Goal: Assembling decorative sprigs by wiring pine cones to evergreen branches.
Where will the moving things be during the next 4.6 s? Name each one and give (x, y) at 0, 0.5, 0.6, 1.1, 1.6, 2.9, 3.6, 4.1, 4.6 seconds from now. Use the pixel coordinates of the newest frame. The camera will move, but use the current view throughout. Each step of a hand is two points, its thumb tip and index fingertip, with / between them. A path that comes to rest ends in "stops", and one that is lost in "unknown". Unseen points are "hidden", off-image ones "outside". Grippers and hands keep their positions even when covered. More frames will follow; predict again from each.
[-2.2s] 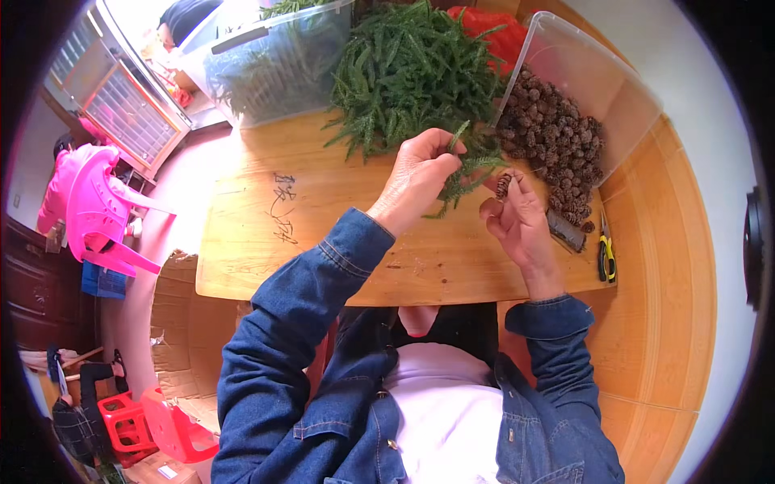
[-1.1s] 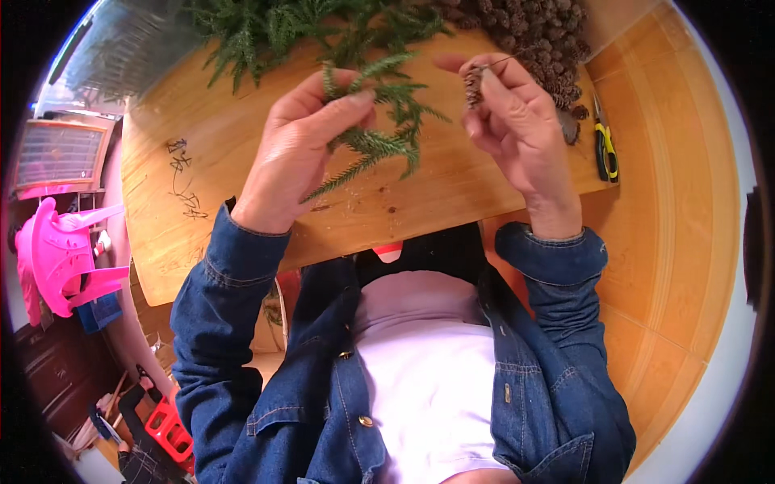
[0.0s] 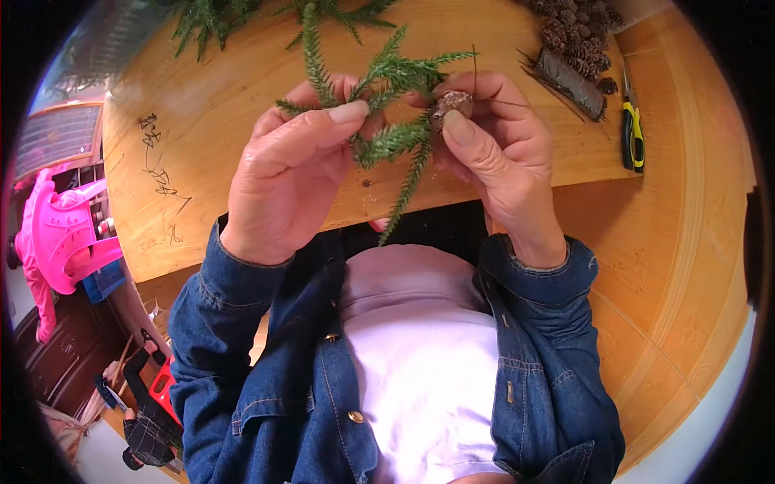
green evergreen sprig: (381, 103) (384, 114) (379, 118) (371, 125) (379, 135) (367, 142) (363, 136) (372, 143) (391, 147)
small pine cone with wire stem: (452, 110) (450, 132) (447, 142) (446, 139) (451, 134) (416, 187) (405, 174) (398, 169) (411, 173)
left hand: (338, 108)/(362, 85) (316, 119)/(350, 94) (314, 120)/(350, 95) (352, 120)/(364, 82) (351, 132)/(367, 88) (346, 145)/(349, 116) (353, 150)/(353, 122) (369, 173)/(364, 145) (377, 185)/(378, 158)
right hand: (453, 118)/(439, 87) (438, 152)/(443, 108) (441, 165)/(438, 116) (436, 168)/(432, 120) (448, 154)/(438, 123) (414, 213)/(405, 163) (402, 196)/(397, 155) (408, 183)/(415, 121) (412, 187)/(412, 103)

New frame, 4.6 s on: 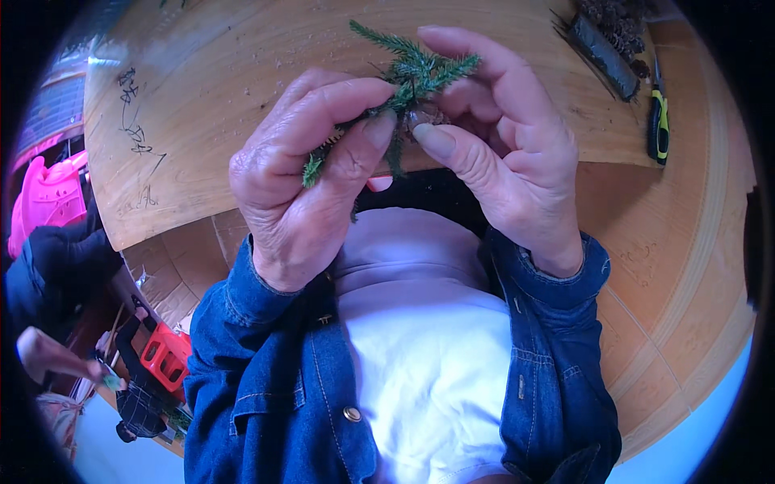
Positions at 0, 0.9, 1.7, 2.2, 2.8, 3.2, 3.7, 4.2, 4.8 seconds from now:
green evergreen sprig: (400, 87) (416, 109) (425, 122) (389, 135) (358, 157) (341, 139) (340, 122) (333, 146) (355, 141)
small pine cone with wire stem: (423, 121) (429, 130) (430, 160) (417, 164) (348, 189) (343, 178) (347, 122) (353, 168) (358, 157)
left hand: (378, 133)/(382, 100) (406, 123)/(397, 100) (405, 131)/(412, 114) (396, 136)/(408, 123) (359, 129)/(368, 141) (341, 145)/(349, 131) (348, 135)/(343, 98) (341, 150)/(339, 115) (352, 158)/(344, 121)
right hand: (424, 138)/(430, 39) (423, 157)/(431, 77) (500, 89)/(492, 47) (426, 119)/(431, 102) (388, 138)/(404, 121) (383, 121)/(391, 105) (376, 116)/(392, 99) (416, 132)/(379, 97) (435, 121)/(461, 105)

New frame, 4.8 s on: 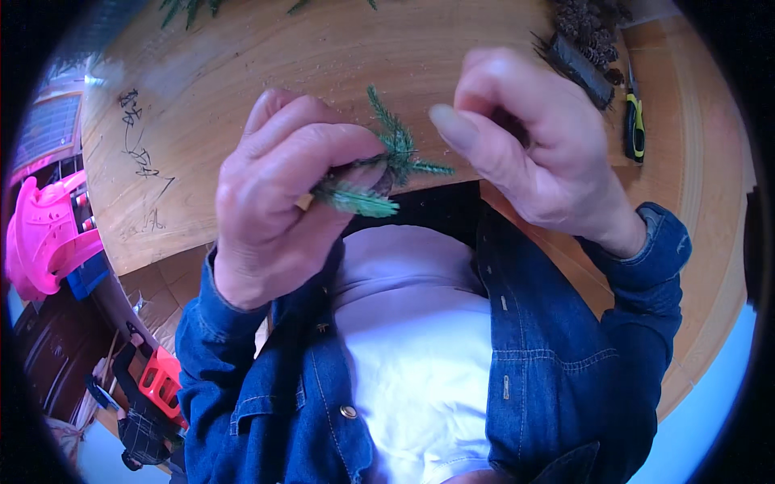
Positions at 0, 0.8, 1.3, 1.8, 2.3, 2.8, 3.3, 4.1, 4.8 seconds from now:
green evergreen sprig: (373, 167) (392, 172) (401, 227) (394, 163) (382, 159) (384, 156) (373, 169) (382, 163) (376, 153)
small pine cone with wire stem: (375, 181) (387, 189) (398, 259) (390, 202) (380, 189) (382, 182) (370, 197) (375, 192) (371, 181)
yellow and black needle-nose pliers: (633, 109) (633, 109) (633, 109) (633, 109) (630, 109) (583, 161) (482, 186) (482, 176) (479, 160)
left hand: (370, 182)/(363, 150) (376, 188)/(372, 163) (392, 231)/(396, 211) (383, 157)/(390, 135) (372, 141)/(375, 136) (378, 127)/(385, 127) (359, 139)/(371, 137) (362, 134)/(378, 132) (359, 116)/(374, 114)
right hand: (444, 150)/(465, 136) (474, 199)/(498, 186) (438, 217)/(440, 204) (645, 129)/(652, 128) (629, 132)/(630, 142) (571, 243)/(556, 195) (508, 259)/(491, 222) (508, 235)/(499, 215) (503, 215)/(492, 195)

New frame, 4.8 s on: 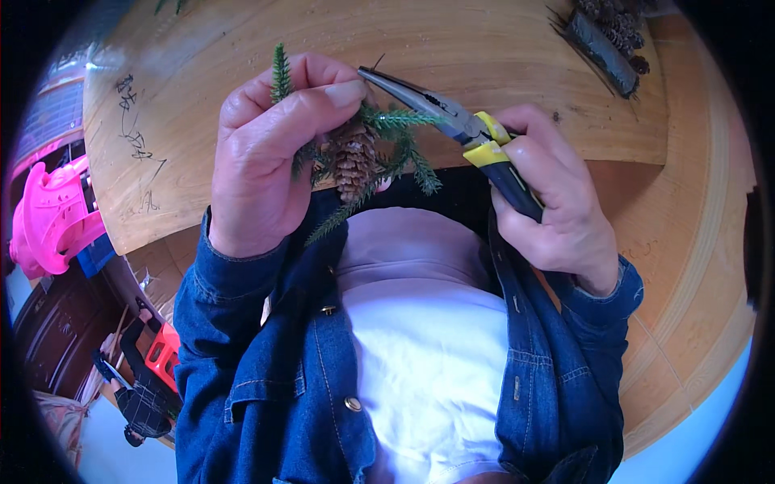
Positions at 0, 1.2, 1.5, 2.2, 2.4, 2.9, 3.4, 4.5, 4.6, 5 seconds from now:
green evergreen sprig: (358, 131) (358, 143) (358, 151) (363, 152) (362, 155) (296, 149) (113, 127) stops
small pine cone with wire stem: (354, 161) (353, 177) (349, 195) (359, 193) (364, 194) (316, 181) (126, 140) stops
yellow and black needle-nose pliers: (483, 142) (487, 171) (498, 175) (485, 180) (480, 182) (446, 170) (617, 117) (675, 111) stops
left hand: (337, 90)/(355, 87) (334, 112)/(354, 98) (323, 134)/(330, 109) (332, 156)/(342, 92) (334, 162)/(334, 102) (284, 161)/(286, 98) (121, 153)/(100, 135) (498, 182)/(517, 152) (495, 181)/(513, 148) (504, 193)/(522, 164)
right hand: (507, 204)/(495, 181) (510, 225)/(500, 192) (538, 267)/(502, 212) (526, 254)/(501, 221) (520, 247)/(502, 225) (484, 244)/(465, 200) (589, 172)/(581, 151) (630, 107)/(636, 113) (633, 108)/(637, 114) (640, 121)/(640, 122)

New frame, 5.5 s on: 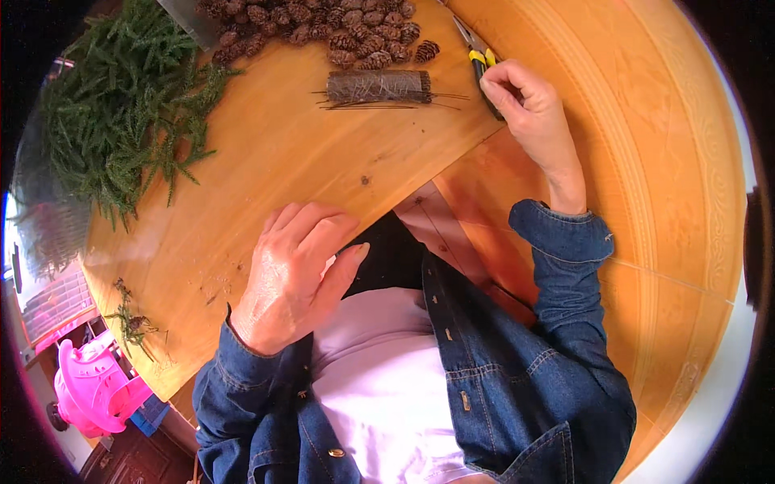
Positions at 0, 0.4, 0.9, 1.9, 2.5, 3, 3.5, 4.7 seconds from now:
short thin brown wire: hidden (435, 96) (456, 92) (383, 121) (396, 105) (387, 106) (251, 256) (233, 263)
small brown pine cone: hidden hidden hidden hidden hidden hidden (234, 250) (237, 278)
left hand: (356, 254)/(350, 228) (363, 248)/(363, 220) (349, 245)/(348, 216) (305, 65)/(316, 77) (339, 56)/(312, 60) (304, 71)/(296, 56) (216, 271)/(228, 233) (238, 296)/(221, 270)
right hand: (484, 88)/(485, 86) (448, 98)/(452, 91) (486, 93)/(494, 91) (405, 137)/(410, 137) (410, 117)/(413, 123) (405, 125)/(401, 119) (300, 275)/(294, 266) (274, 283)/(252, 262)

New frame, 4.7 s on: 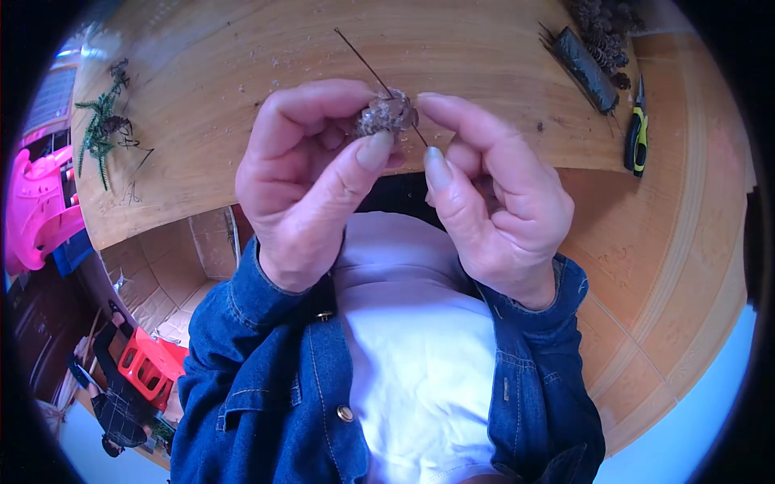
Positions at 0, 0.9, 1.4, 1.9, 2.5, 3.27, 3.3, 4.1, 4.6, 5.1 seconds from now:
short thin brown wire: (390, 94) (391, 121) (427, 163) (444, 176) (448, 159) (451, 163) (449, 161) (459, 154) (446, 158) (423, 194)
small brown pine cone: (387, 116) (391, 127) (419, 169) (431, 184) (435, 185) (429, 177) (427, 175) (441, 176) (411, 177) (404, 195)
left hand: (371, 140)/(361, 90) (360, 99)/(398, 92) (405, 129)/(440, 139) (423, 134)/(452, 157) (459, 220)/(441, 171) (440, 190)/(432, 162) (438, 188)/(430, 161) (435, 177)/(442, 164) (387, 156)/(420, 150) (405, 204)/(423, 208)
right hand: (435, 159)/(431, 113) (438, 156)/(445, 150) (470, 199)/(475, 191) (494, 200)/(494, 197) (518, 202)/(508, 194) (463, 153)/(461, 145) (464, 151)/(461, 145) (467, 150)/(473, 150) (441, 174)/(450, 145) (443, 195)/(446, 169)

